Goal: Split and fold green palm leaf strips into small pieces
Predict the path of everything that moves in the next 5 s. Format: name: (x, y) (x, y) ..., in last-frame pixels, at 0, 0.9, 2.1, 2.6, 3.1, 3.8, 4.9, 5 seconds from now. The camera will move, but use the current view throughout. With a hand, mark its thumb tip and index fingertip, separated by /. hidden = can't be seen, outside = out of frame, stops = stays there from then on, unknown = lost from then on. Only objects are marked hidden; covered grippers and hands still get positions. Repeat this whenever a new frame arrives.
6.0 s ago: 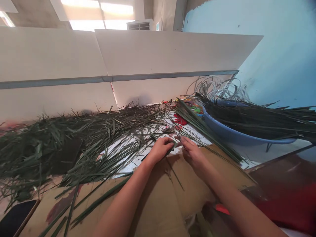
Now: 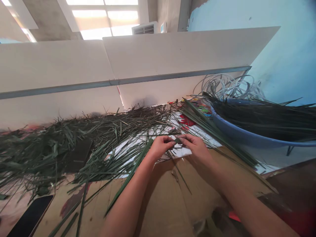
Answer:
short folded green palm leaf piece: (176, 140) (173, 142) (176, 143) (176, 142) (176, 138) (171, 135) (170, 139) (170, 140)
small pink-handled scissors: hidden (188, 146) (182, 143) (188, 136) hidden hidden hidden hidden
left hand: (178, 143)/(174, 144) (176, 141)/(173, 142) (182, 146)/(176, 145) (178, 143)/(177, 140) (173, 143)/(174, 139) (167, 141)/(168, 139) (168, 144)/(168, 144) (169, 144)/(168, 145)
right hand: (181, 139)/(178, 139) (186, 142)/(183, 138) (180, 139)/(178, 142) (185, 138)/(183, 134) (181, 136)/(183, 137) (176, 135)/(176, 134) (177, 139)/(171, 134) (176, 140)/(171, 138)

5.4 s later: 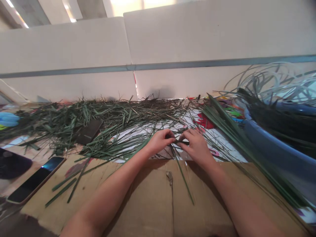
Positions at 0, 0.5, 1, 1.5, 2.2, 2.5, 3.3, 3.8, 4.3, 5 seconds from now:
short folded green palm leaf piece: (179, 142) (178, 136) (175, 136) (178, 133) (177, 134) (178, 132) (179, 133) stops
left hand: (176, 140)/(173, 139) (162, 138)/(168, 129) (164, 133)/(168, 130) (170, 131)/(166, 121) (170, 132)/(169, 128) (168, 130)/(168, 127) (174, 133)/(174, 128) stops
right hand: (179, 141)/(181, 142) (179, 138)/(182, 137) (179, 138)/(182, 139) (181, 138)/(183, 138) (182, 140)/(183, 142) (185, 136)/(188, 138) (185, 137)/(185, 132) (185, 137)/(182, 135) (183, 138)/(178, 133) (183, 137)/(178, 133)

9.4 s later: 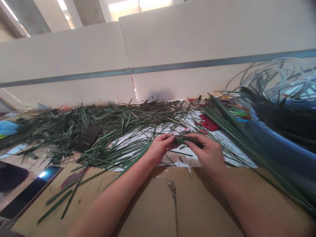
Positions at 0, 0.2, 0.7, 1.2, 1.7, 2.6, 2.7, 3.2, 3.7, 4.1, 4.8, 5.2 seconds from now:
left hand: (177, 137)/(176, 139) (177, 137)/(176, 139) (179, 138)/(176, 137) (182, 143)/(177, 138) (180, 144)/(177, 137) (180, 146)/(179, 138) (180, 145)/(179, 138) (179, 146)/(178, 139) (176, 141)/(176, 137) (178, 137)/(176, 137) (179, 138)/(178, 137) (180, 139)/(178, 138)

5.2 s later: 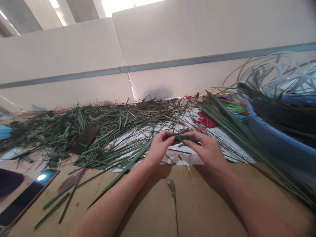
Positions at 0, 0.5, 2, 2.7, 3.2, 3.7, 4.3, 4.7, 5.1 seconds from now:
left hand: (178, 137)/(176, 137) (178, 137)/(176, 138) (179, 138)/(177, 138) (182, 139)/(176, 137) (181, 138)/(177, 136) (181, 139)/(177, 136) (172, 133)/(172, 137) (175, 141)/(173, 139) (173, 143)/(172, 139)
right hand: (183, 140)/(181, 137) (184, 141)/(181, 138) (183, 142)/(179, 141) (186, 139)/(182, 137) (186, 140)/(181, 137) (185, 140)/(180, 138) (185, 141)/(179, 139) (182, 142)/(176, 142) (181, 141)/(176, 140)

